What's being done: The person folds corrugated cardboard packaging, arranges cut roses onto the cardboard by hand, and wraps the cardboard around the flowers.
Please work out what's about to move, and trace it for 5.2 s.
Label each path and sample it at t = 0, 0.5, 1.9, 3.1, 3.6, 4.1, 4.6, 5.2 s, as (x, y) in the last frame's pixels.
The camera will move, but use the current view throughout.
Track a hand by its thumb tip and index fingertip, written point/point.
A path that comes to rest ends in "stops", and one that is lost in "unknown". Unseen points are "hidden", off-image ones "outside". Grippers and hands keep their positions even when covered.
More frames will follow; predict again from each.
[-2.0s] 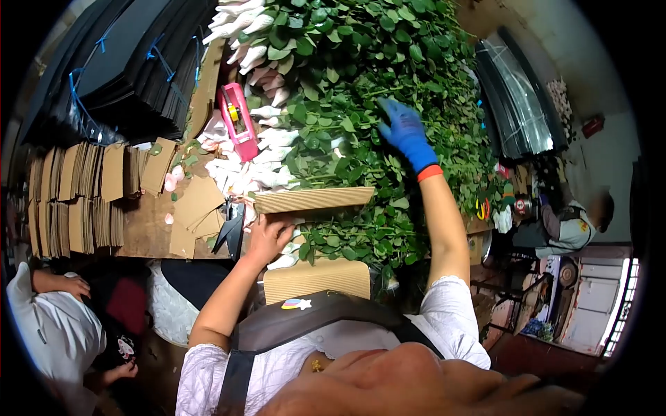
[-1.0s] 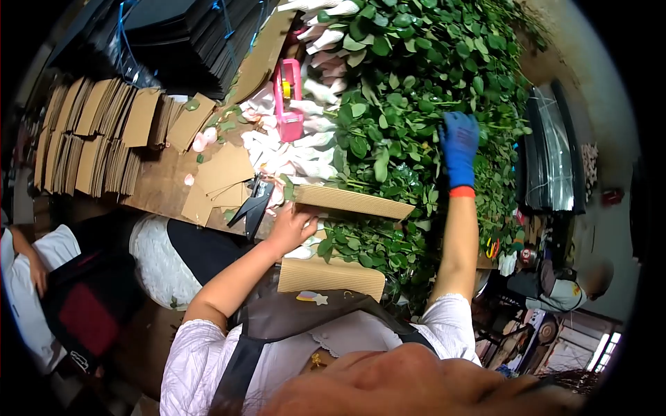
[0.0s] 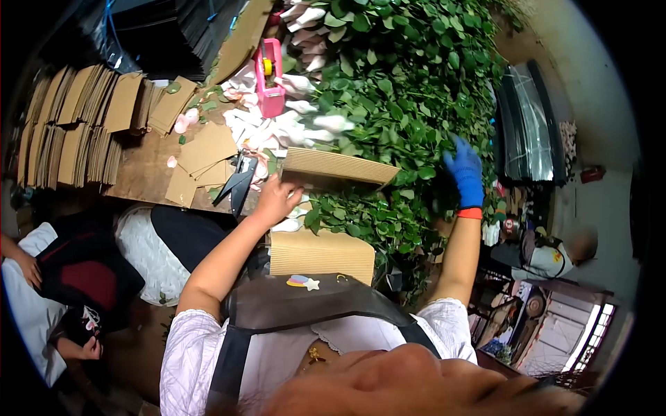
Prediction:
long-stemmed pale pink rose: (406, 144) (399, 140) (402, 129) (407, 134) (393, 128) (337, 180) (323, 213) (326, 192)
right hand: (447, 151)/(449, 140) (398, 151)/(400, 139) (407, 153)/(410, 139) (424, 153)/(420, 135) (409, 167)/(413, 149) (392, 171)/(397, 151) (378, 194)/(381, 171) (327, 205)/(331, 190)

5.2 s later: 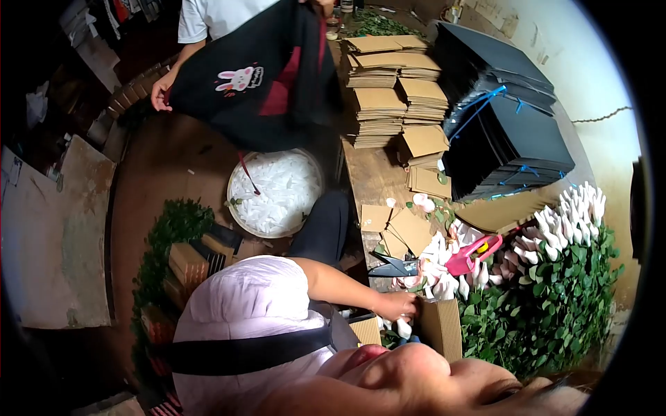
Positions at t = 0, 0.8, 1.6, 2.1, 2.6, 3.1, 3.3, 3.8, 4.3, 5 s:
white mesh bud sleeve: hidden hidden (410, 312) (417, 307) (410, 311) (397, 304) (396, 281) (392, 301) (374, 262) (376, 301)
white mesh bud sleeve: hidden hidden (396, 316) (396, 316) (396, 316) (396, 316) (396, 316) (394, 316) (378, 265) (368, 304)
left hand: (405, 323)/(410, 315) (412, 317)/(413, 319) (417, 272)/(411, 278) (412, 296)/(404, 295) (404, 311)/(401, 305) (389, 314)/(383, 303) (393, 292)/(385, 291) (386, 315)/(382, 310) (373, 268)/(370, 263) (385, 312)/(378, 311)
right hand: (399, 343)/(409, 340) (409, 330)/(416, 330) (407, 335)/(418, 332) (406, 335)/(417, 333) (397, 336)/(418, 334) (390, 340)/(413, 335) (391, 339)/(413, 335) (393, 340)/(415, 335) (405, 343)/(420, 339) (379, 336)/(384, 337)

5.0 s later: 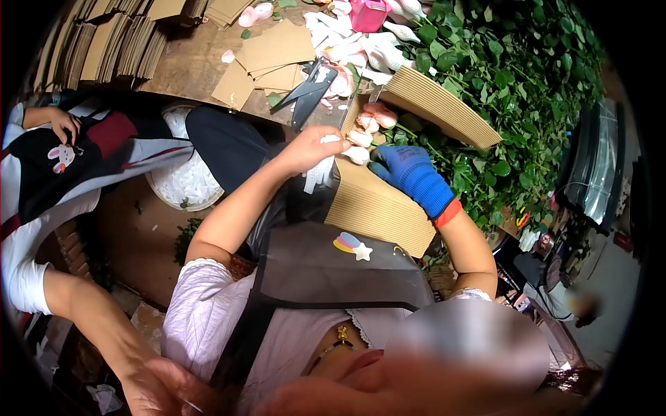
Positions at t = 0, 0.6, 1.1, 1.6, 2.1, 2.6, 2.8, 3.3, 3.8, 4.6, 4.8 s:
long-stemmed pale pink rose: hidden hidden hidden hidden hidden hidden hidden hidden (516, 99) (498, 150) (492, 182)
white mesh bud sleeve: (321, 161) (177, 201) hidden hidden hidden hidden hidden hidden hidden hidden hidden
white mesh bud sleeve: (321, 166) (180, 204) hidden hidden hidden hidden hidden hidden hidden hidden hidden
white mesh bud sleeve: (356, 155) (175, 197) hidden hidden hidden hidden hidden hidden hidden hidden hidden
left hand: (349, 147)/(342, 151) (179, 188)/(177, 193) (224, 150)/(208, 137) (384, 175)/(385, 145) (372, 170)/(367, 156) (389, 139)/(391, 146) (359, 126)/(370, 133) (209, 233)/(200, 226) (231, 141)/(219, 134) (446, 209)/(446, 121) (463, 193)/(455, 180)
right hand: (374, 168)/(381, 160) (370, 165)/(379, 162) (372, 162)/(377, 159) (383, 162)/(392, 152) (378, 173)/(388, 164) (383, 172)/(391, 165) (385, 172)/(392, 166) (506, 136)/(507, 121) (530, 121)/(536, 112) (548, 164)/(546, 133) (543, 162)/(551, 130)

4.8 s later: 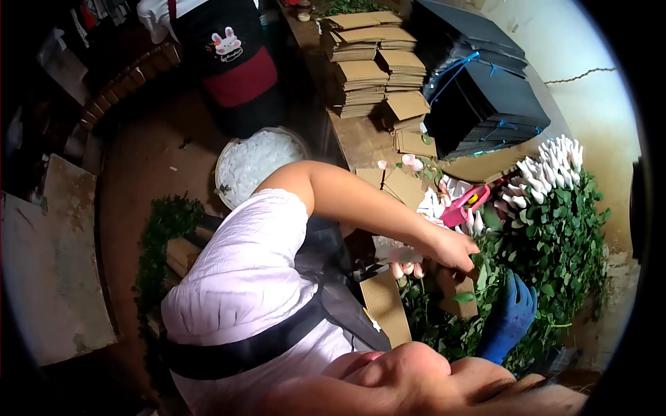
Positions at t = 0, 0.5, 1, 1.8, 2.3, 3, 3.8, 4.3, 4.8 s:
long-stemmed pale pink rose: (484, 281) (490, 193) (69, 260) (536, 119) (482, 343) (440, 330) (413, 325) (408, 329) (418, 320)
white mesh bud sleeve: hidden hidden (238, 115) (368, 257) (399, 292) (428, 280) (391, 276) (327, 197) hidden
left hand: (472, 279)/(467, 279) (434, 192)/(452, 189) (130, 206)/(141, 188) (398, 149)/(411, 147) (455, 318)/(442, 330) (428, 266)/(430, 265) (385, 267)/(387, 266) (326, 200)/(331, 191) (385, 278)/(409, 255)
right hand: (505, 295)/(514, 273) (494, 302)/(507, 284) (485, 286)/(497, 269) (487, 304)/(499, 289) (475, 340)/(484, 322) (438, 361)/(451, 341) (395, 291)/(399, 295) (393, 293)/(392, 296) (404, 285)/(410, 288)

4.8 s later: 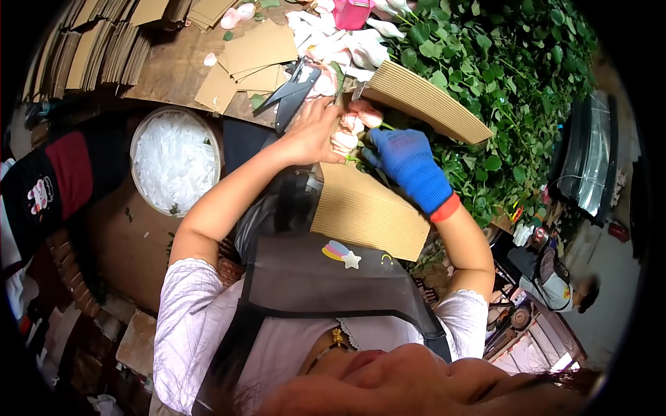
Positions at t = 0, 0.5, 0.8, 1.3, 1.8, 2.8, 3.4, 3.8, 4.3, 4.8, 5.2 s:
left hand: (340, 159)/(341, 109) (352, 152)/(345, 102) (352, 150)/(347, 110) (353, 137)/(349, 120) (352, 136)/(342, 112) (357, 124)/(346, 110) (358, 124)/(343, 102) (358, 122)/(342, 103) (357, 122)/(341, 102) (335, 117)/(325, 102) (245, 33)/(237, 30)
right hand: (366, 154)/(377, 149) (365, 153)/(368, 147) (370, 146)/(374, 134) (378, 146)/(386, 133) (372, 127)/(378, 120) (377, 135)/(376, 114) (363, 198)/(357, 171) (363, 196)/(359, 173) (364, 195)/(358, 172) (362, 197)/(358, 174) (359, 194)/(354, 170)

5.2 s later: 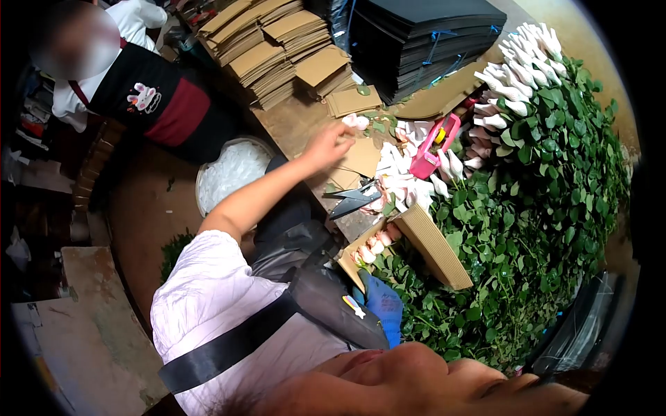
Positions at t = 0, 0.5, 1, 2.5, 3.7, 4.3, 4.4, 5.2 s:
long corrugated cardboard sheet: (442, 96) (458, 94) (420, 118) (491, 265) (489, 219) (476, 244) (481, 247) (398, 311)
left hand: (354, 140)/(351, 134) (447, 122)/(434, 104) (418, 101)/(423, 81) (390, 294)/(403, 289) (374, 228)/(362, 226) (372, 233)/(364, 236) (370, 235)/(359, 236) (381, 272)/(405, 259)
right hand: (357, 289)/(363, 272) (348, 289)/(357, 271) (367, 293)/(385, 273) (382, 307)/(377, 294) (418, 305)/(413, 312) (410, 313)/(411, 316) (414, 307)/(412, 307) (384, 303)/(394, 280)

